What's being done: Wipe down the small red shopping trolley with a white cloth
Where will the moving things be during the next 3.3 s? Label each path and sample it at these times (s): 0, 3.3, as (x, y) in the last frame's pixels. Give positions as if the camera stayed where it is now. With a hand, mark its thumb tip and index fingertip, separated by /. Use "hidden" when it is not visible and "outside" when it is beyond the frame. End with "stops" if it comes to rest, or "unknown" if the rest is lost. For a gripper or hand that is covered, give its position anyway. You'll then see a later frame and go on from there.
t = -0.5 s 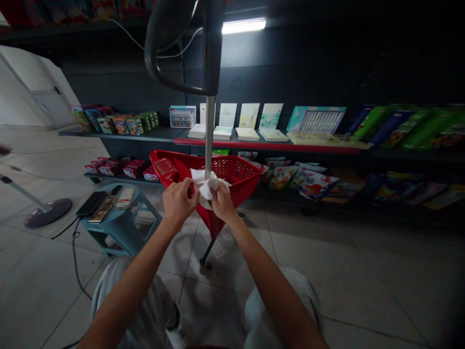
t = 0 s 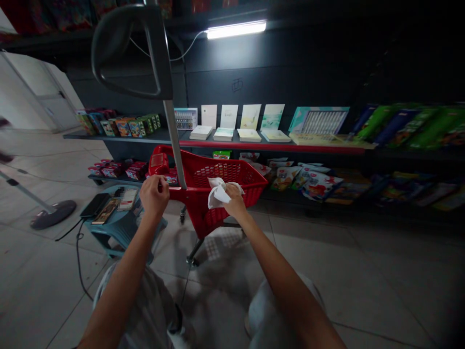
white cloth: (220, 193) (228, 199)
left hand: (163, 180)/(166, 183) (220, 194)/(209, 183)
right hand: (223, 195)/(218, 188) (236, 179)/(228, 188)

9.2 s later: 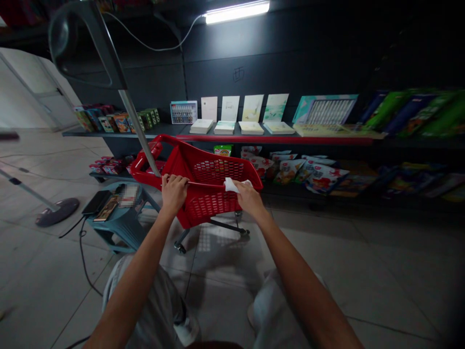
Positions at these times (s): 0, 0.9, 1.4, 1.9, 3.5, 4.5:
small red shopping trolley: (200, 189) (214, 183) (213, 184) (211, 188) (211, 182) (211, 180)
white cloth: (234, 185) (220, 181) (228, 183) (260, 183) (207, 181) (194, 203)
left hand: (188, 184)/(191, 182) (203, 185)/(208, 181) (202, 194)/(209, 181) (188, 197)/(187, 181) (183, 188)/(177, 182) (187, 186)/(184, 184)
right hand: (240, 193)/(230, 180) (222, 190)/(216, 176) (234, 190)/(225, 178) (264, 191)/(258, 179) (208, 195)/(208, 177) (195, 218)/(187, 206)

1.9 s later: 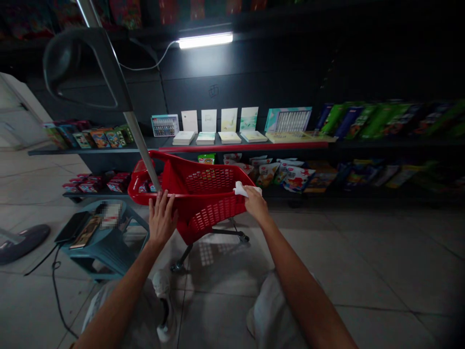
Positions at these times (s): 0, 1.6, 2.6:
white cloth: (243, 189) (194, 192) (183, 216)
left hand: (177, 210)/(174, 194) (171, 202)/(164, 196) (174, 199)/(172, 197)
right hand: (248, 197)/(241, 186) (196, 206)/(195, 188) (185, 231)/(176, 219)

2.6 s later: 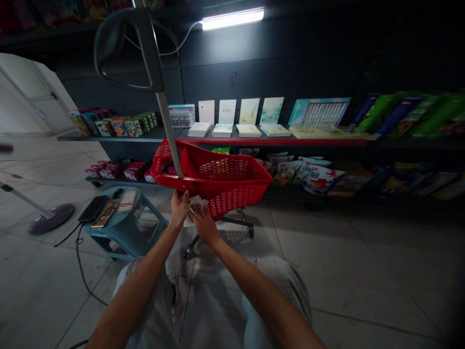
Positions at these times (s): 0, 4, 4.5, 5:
white cloth: (195, 207) hidden (208, 221) (200, 205)
left hand: (188, 190)/(185, 188) (190, 192)/(190, 195) stops

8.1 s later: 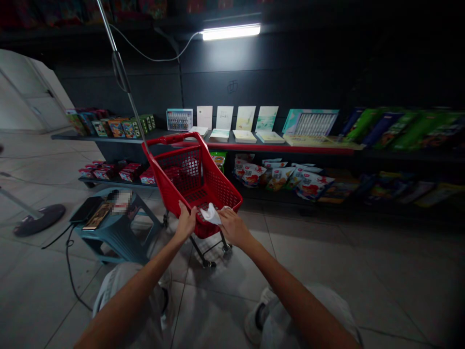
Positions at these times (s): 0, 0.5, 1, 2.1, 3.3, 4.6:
small red shopping trolley: (196, 189) (198, 189) (197, 189) (196, 189) (214, 191) (217, 190)
white cloth: (211, 214) (214, 213) (230, 205) (208, 216) (217, 216) (215, 215)
left hand: (195, 208)/(183, 196) (205, 219)/(208, 220) (205, 220)/(206, 222) (196, 222)/(200, 225) (207, 226)/(206, 221) (209, 227)/(206, 212)
right hand: (218, 223)/(211, 216) (220, 221)/(212, 213) (238, 212)/(229, 205) (211, 223)/(210, 219) (221, 221)/(221, 220) (216, 215)/(221, 225)

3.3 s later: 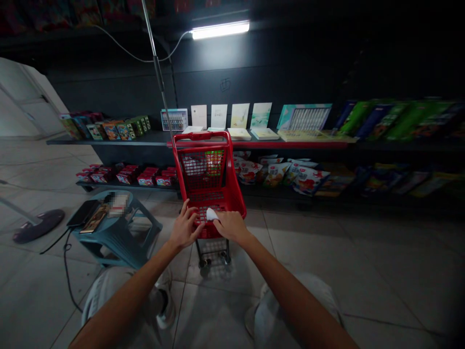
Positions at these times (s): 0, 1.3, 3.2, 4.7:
small red shopping trolley: (209, 189) (212, 188) (217, 185) (218, 187)
white cloth: (212, 214) (210, 213) (229, 232) (246, 228)
left hand: (202, 224)/(201, 219) (205, 225)/(201, 211) (220, 222)/(215, 222) (215, 227)/(214, 223)
right hand: (216, 219)/(217, 218) (210, 212)/(216, 222) (227, 227)/(221, 227) (254, 220)/(249, 218)

